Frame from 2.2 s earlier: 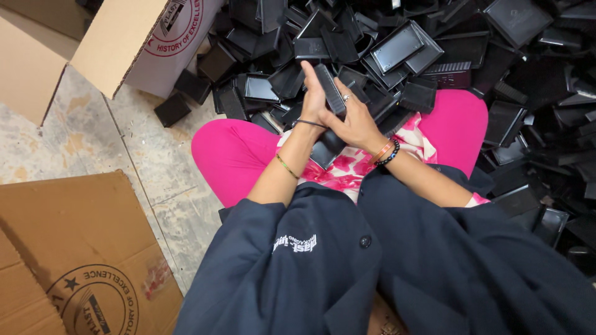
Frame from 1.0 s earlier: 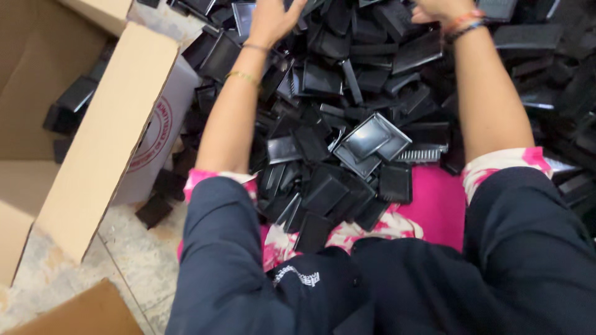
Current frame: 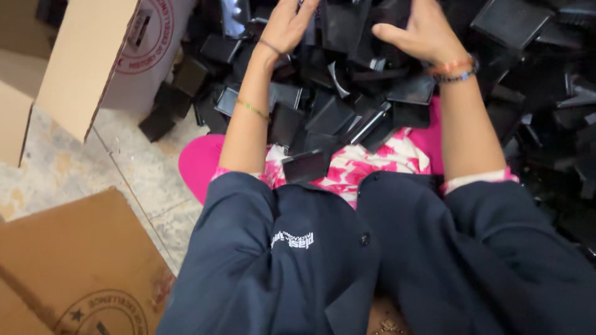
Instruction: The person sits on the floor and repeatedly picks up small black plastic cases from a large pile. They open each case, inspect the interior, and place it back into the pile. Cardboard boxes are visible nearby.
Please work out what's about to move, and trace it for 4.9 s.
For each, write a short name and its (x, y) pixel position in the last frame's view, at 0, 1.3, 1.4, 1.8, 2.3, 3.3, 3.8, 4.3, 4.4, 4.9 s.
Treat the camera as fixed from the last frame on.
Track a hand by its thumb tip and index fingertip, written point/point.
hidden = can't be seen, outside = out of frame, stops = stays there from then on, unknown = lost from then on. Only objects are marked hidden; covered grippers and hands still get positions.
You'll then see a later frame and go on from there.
black ribbed case lid: (391, 19) (308, 88) (306, 87) (315, 84) (309, 99) hidden hidden hidden hidden hidden
black plastic case base: hidden (293, 95) (296, 93) (307, 95) (305, 101) hidden hidden hidden hidden hidden
black plastic case base: hidden hidden hidden (266, 85) (266, 85) (266, 85) (286, 74) (272, 98) (282, 103) (317, 84)
black ribbed case lid: hidden hidden hidden hidden hidden hidden hidden outside outside (330, 76)
left hand: outside (267, 78)/(286, 56) (274, 77)/(290, 56) (288, 78)/(300, 57) (281, 80)/(299, 68) unknown
right hand: (382, 33)/outside (307, 107)/(312, 73) (307, 105)/(311, 72) (315, 102)/(320, 70) (307, 122)/(313, 91) (365, 68)/(369, 54) (360, 22)/(364, 17) outside outside (344, 105)/(345, 85)

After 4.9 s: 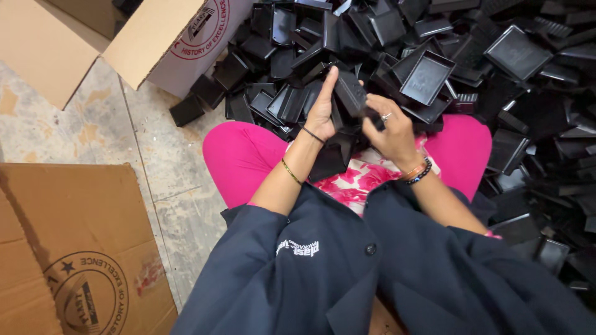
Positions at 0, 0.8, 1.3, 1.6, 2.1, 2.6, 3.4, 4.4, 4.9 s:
black plastic case base: (343, 96) (323, 108) (337, 98) hidden hidden hidden hidden hidden hidden
black ribbed case lid: (354, 93) (330, 104) (342, 91) hidden hidden hidden hidden hidden hidden
glossy black case lid: (426, 77) (426, 77) (426, 77) (426, 77) (426, 77) (438, 73) (446, 64) stops
black plastic case base: hidden hidden hidden hidden hidden (328, 23) (307, 104) (328, 99) (328, 96)
black ribbed case lid: hidden hidden hidden hidden hidden hidden (375, 67) (339, 92) (335, 92)
left hand: (333, 70)/(355, 79) (296, 78)/(324, 83) (335, 101)/(307, 90) unknown
right hand: (364, 119)/(369, 99) (327, 144)/(342, 108) (354, 120)/(355, 100) (426, 73)/(432, 66) (422, 79)/(467, 64) (438, 82)/(456, 72) (364, 77)/(380, 58) (342, 114)/(348, 89) (335, 115)/(337, 92)

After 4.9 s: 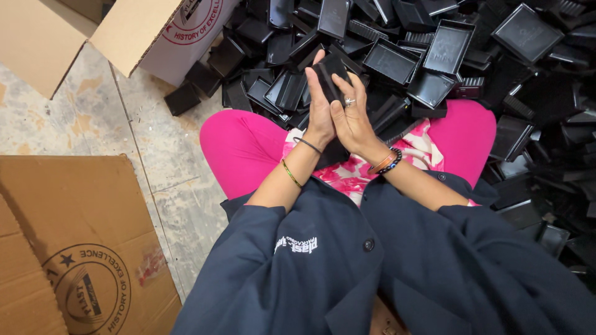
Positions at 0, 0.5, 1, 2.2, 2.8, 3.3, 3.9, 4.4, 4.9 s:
black plastic case base: (328, 82) (318, 98) hidden hidden hidden hidden hidden hidden hidden
black ribbed case lid: (335, 77) (318, 92) hidden hidden hidden hidden hidden hidden hidden
black ribbed plastic case: hidden hidden hidden (336, 91) (329, 102) hidden hidden hidden hidden
glossy black case lid: (390, 62) (390, 62) (383, 59) (383, 61) (383, 61) (377, 55) (408, 85) (329, 94) (332, 94)
left hand: (314, 73)/(324, 52) (329, 100)/(316, 82) unknown
right hand: (335, 102)/(336, 77) (333, 111)/(338, 91) (374, 75)/(373, 43) (338, 105)/(345, 82) (341, 114)/(339, 99) (362, 73)/(364, 35) (403, 103)/(423, 87) (327, 113)/(339, 86) (327, 119)/(339, 87)

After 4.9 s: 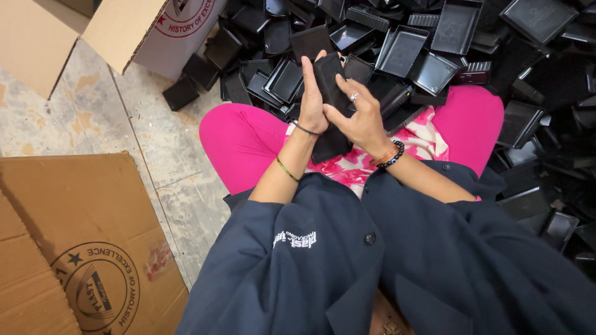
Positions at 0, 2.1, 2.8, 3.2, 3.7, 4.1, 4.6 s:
black plastic case base: hidden hidden (330, 66) (333, 78) (332, 84) (324, 103) hidden
black ribbed case lid: hidden hidden (392, 48) (351, 59) (336, 80) (327, 94) hidden
left hand: (302, 63)/(327, 52) outside (318, 36)/(321, 26) (314, 52)/(333, 41) (315, 51)/(336, 62) (318, 102)/(306, 88) outside
right hand: (328, 109)/(340, 76) (405, 62)/(431, 69) (397, 55)/(407, 52) (350, 81)/(359, 60) (330, 111)/(346, 75) (340, 113)/(342, 105) (368, 52)/(396, 30)

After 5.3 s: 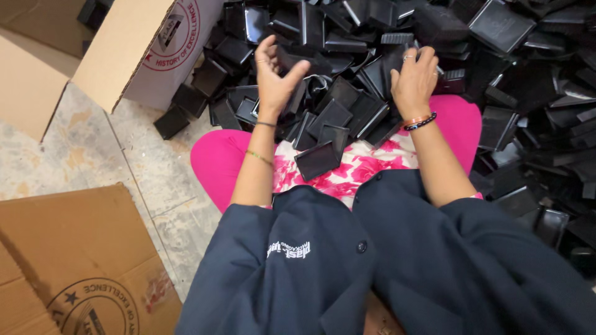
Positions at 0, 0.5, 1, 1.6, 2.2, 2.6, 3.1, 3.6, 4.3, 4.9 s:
glossy black case lid: (402, 63) (386, 60) (322, 101) (309, 113) hidden hidden hidden hidden hidden hidden
black plastic case base: hidden (296, 97) (315, 102) (309, 116) hidden hidden hidden hidden hidden hidden
black ribbed case lid: hidden hidden hidden hidden hidden (361, 35) (368, 91) (326, 74) (321, 95) hidden
black plastic case base: hidden hidden (273, 102) (273, 102) (273, 102) (273, 102) (265, 100) (311, 100) (317, 104) hidden
left hand: (303, 63)/(276, 37) (257, 73)/(292, 62) (288, 78)/(313, 65) (310, 110)/(305, 99) unknown
right hand: (392, 73)/(409, 56) (376, 77)/(398, 45) (317, 118)/(327, 84) (323, 121)/(329, 102) (346, 39)/(347, 32) (367, 53)/(370, 39) (375, 107)/(380, 90) (330, 91)/(335, 68) (331, 112)/(336, 101) (382, 36)/(421, 1)

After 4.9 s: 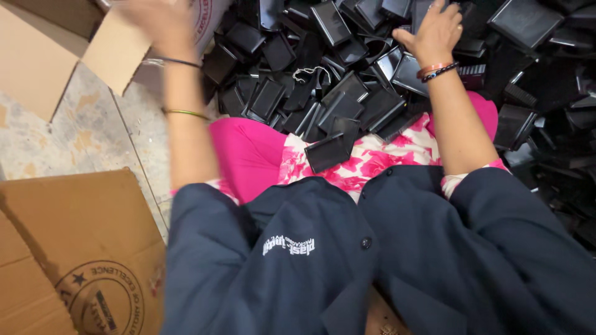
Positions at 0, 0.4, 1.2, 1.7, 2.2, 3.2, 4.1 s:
embossed black case lid: (428, 17) (422, 26) (335, 92) (341, 100) (338, 100) hidden hidden
right hand: (397, 28)/outside (403, 48)/(433, 15) (340, 114)/(338, 79) (344, 117)/(344, 82) (354, 94)/(347, 85) (345, 82)/(345, 70) outside

